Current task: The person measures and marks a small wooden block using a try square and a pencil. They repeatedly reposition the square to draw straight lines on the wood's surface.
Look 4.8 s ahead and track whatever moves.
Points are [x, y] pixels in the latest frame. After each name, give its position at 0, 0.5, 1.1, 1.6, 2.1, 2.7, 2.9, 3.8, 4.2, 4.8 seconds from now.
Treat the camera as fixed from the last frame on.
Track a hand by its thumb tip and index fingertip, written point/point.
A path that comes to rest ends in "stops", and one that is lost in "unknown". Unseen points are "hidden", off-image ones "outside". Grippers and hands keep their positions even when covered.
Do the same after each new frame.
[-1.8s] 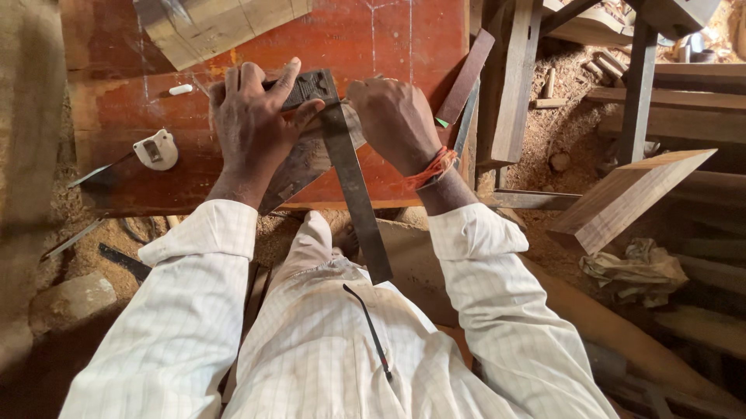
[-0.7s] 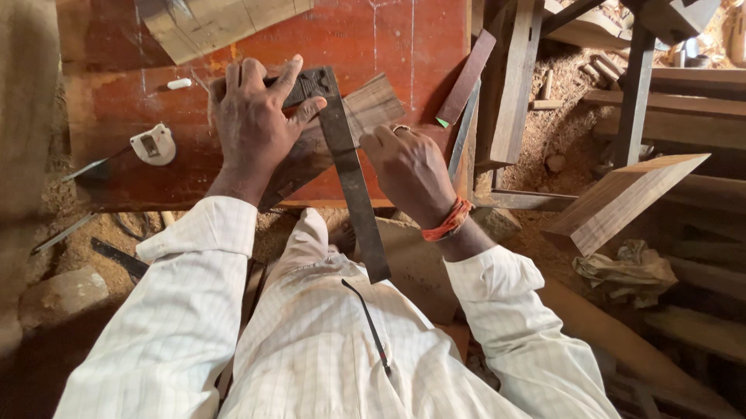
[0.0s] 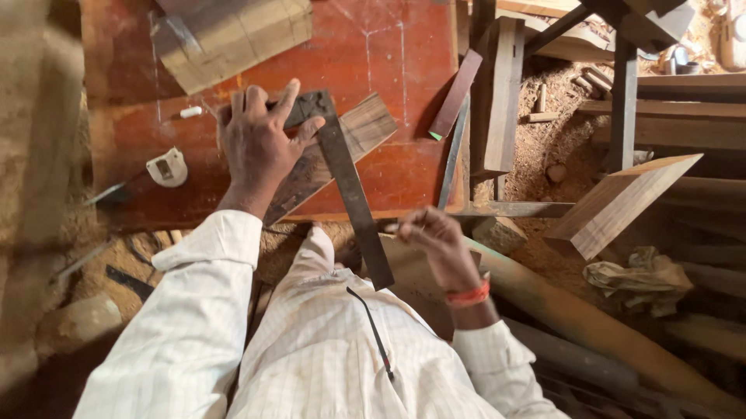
dark metal try square: [342, 165] [381, 152] [524, 168] [373, 101] [307, 67] [287, 79] [295, 99] [291, 81] stops
small brown wooden block: [322, 158] [322, 158] [292, 135] [286, 116] [297, 113] stops
short pencil: [394, 227] hidden hidden hidden hidden hidden [377, 104] hidden hidden [302, 63]
left hand: [324, 123]/[289, 82] [364, 146]/[317, 76] [270, 158]/[255, 98] [271, 123]/[269, 97] [238, 40]/[227, 19] [257, 65]/[249, 46] [262, 84]/[242, 78] [264, 72]/[242, 68] [267, 75]/[243, 69] [265, 79]/[239, 73]
right hand: [406, 226]/[402, 222] [396, 226]/[420, 194] [477, 235]/[508, 218] [359, 166]/[392, 136] [308, 142]/[331, 110] [364, 124]/[362, 108] [371, 105]/[375, 88] [364, 103]/[378, 95] [370, 77]/[377, 71] [306, 70]/[305, 55]

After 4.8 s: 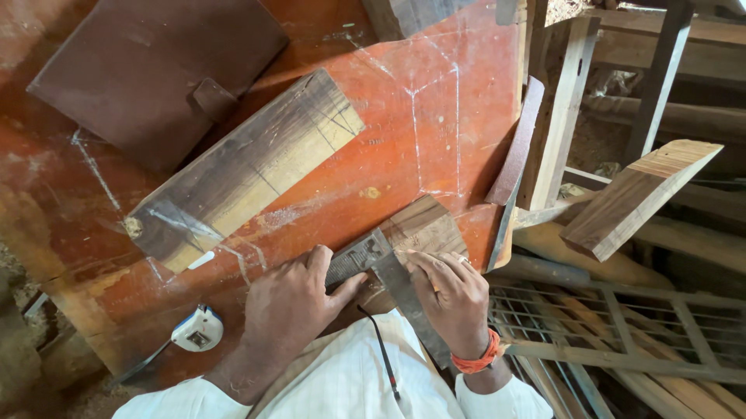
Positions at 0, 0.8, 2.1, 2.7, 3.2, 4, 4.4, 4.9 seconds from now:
short pencil: [410, 260] [502, 284] [467, 333] [462, 300] [423, 255] [415, 247] [421, 249] [415, 250]
left hand: [362, 279]/[321, 270] [366, 276]/[322, 270] [368, 281]/[323, 273] [367, 267]/[323, 260] stops
right hand: [415, 266]/[414, 252] [495, 285]/[502, 274] [439, 343]/[459, 324] [460, 309]/[459, 304] [424, 266]/[424, 254] [419, 262]/[419, 250] [429, 264]/[428, 251] [419, 266]/[418, 249]

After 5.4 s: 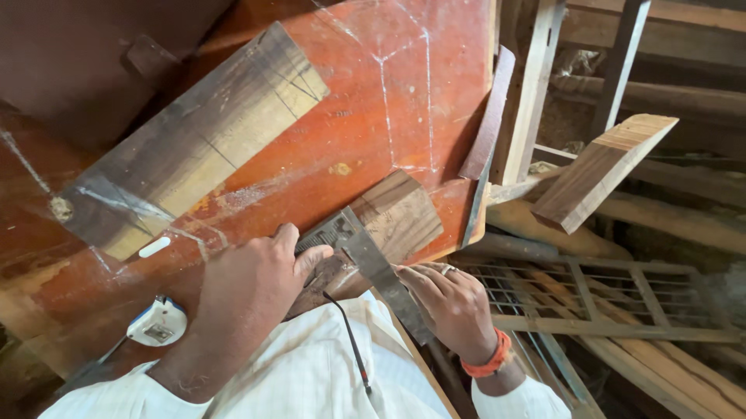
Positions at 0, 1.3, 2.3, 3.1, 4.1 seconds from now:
dark metal try square: [372, 263] [376, 272] [385, 260] [391, 262] [450, 242]
short pencil: [403, 270] hidden [399, 234] [400, 233] hidden
left hand: [329, 253]/[282, 257] [332, 259]/[288, 262] [344, 249]/[299, 251] [349, 247]/[303, 249] [381, 304]/[332, 257]
right hand: [406, 283]/[400, 264] [426, 314]/[417, 296] [405, 247]/[405, 236] [411, 255]/[403, 232] [454, 298]/[474, 286]

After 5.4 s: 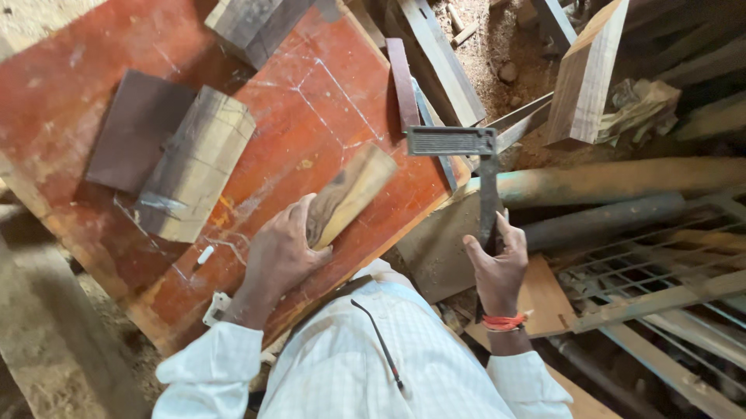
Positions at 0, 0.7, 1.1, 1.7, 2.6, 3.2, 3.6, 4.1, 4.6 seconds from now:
dark metal try square: [488, 180] [372, 200] [334, 187] [334, 178] [340, 180] [340, 181] [338, 176] [334, 168] [335, 167]
small brown wooden block: [345, 200] [351, 218] [351, 218] [328, 187] [317, 176] [316, 178] [312, 171] [317, 174] [329, 182]
short pencil: hidden hidden [400, 225] [386, 212] [365, 193] [360, 190] [368, 206] [375, 218] [359, 179]
left hand: [331, 249]/[309, 193] [320, 242]/[332, 234] [323, 278]/[342, 240] [335, 274]/[352, 212] [341, 256]/[347, 216] [345, 266]/[347, 215] [332, 246]/[346, 211] [340, 264]/[349, 202] [340, 265]/[355, 208]
right hand: [467, 237]/[492, 211] [422, 224]/[443, 177] [401, 234]/[388, 234] [378, 247]/[376, 263] [376, 201]/[371, 188] [370, 199]/[364, 185] [375, 214]/[368, 199] [384, 230]/[376, 215] [368, 192]/[360, 175]

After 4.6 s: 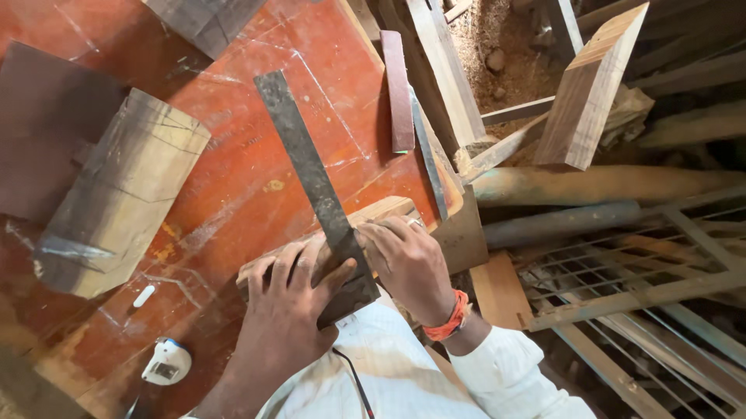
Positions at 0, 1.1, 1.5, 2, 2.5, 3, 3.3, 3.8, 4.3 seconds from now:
dark metal try square: [325, 206] [341, 212] [342, 213] [340, 210] [341, 210] [340, 203] stops
small brown wooden block: [329, 251] [312, 248] [312, 245] [311, 246] [311, 248] [315, 248] [317, 249] [320, 257] [326, 250]
short pencil: [359, 230] [383, 243] [381, 243] [380, 241] [375, 239] [372, 226] hidden hidden hidden
left hand: [331, 330]/[351, 263] [339, 320]/[356, 267] [335, 312]/[358, 270] [333, 308]/[355, 280] [337, 308]/[354, 277] [340, 324]/[332, 296] [335, 321]/[356, 266] [339, 319]/[359, 268] [341, 309]/[362, 261]
right hand: [371, 247]/[361, 227] [383, 247]/[380, 228] [382, 249]/[378, 229] [382, 247]/[375, 224] [379, 247]/[375, 223] [377, 241]/[375, 222] [388, 266]/[377, 239] [406, 260]/[399, 243] [394, 286]/[391, 279]

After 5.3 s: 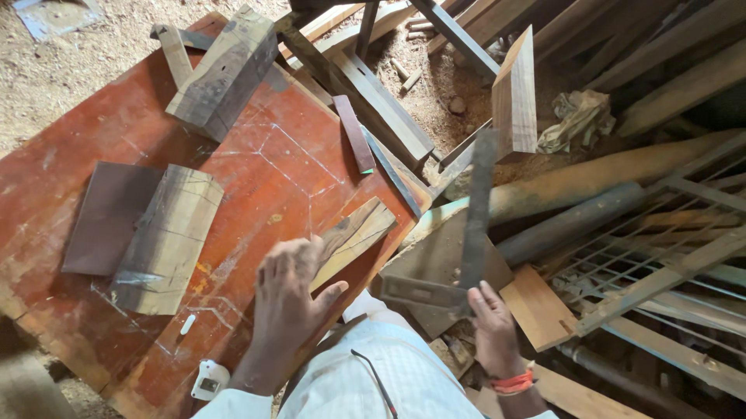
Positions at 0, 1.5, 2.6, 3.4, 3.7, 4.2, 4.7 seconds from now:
dark metal try square: [474, 242] [511, 232] [495, 225] [473, 217] [476, 224] [475, 204] [329, 239]
small brown wooden block: [336, 251] [267, 267] [256, 272] [292, 290] [273, 281] [247, 251] [300, 254]
left hand: [345, 287]/[317, 241] [233, 280]/[258, 264] [252, 280]/[296, 268] [283, 316]/[318, 318] [294, 298]/[318, 287] [279, 274]/[218, 244] [279, 264]/[239, 229]
right hand: [475, 289]/[462, 280] [511, 274]/[499, 268] [497, 269]/[485, 272] [480, 262]/[468, 259] [482, 267]/[471, 264] [486, 248]/[473, 246] [370, 266]/[366, 274]

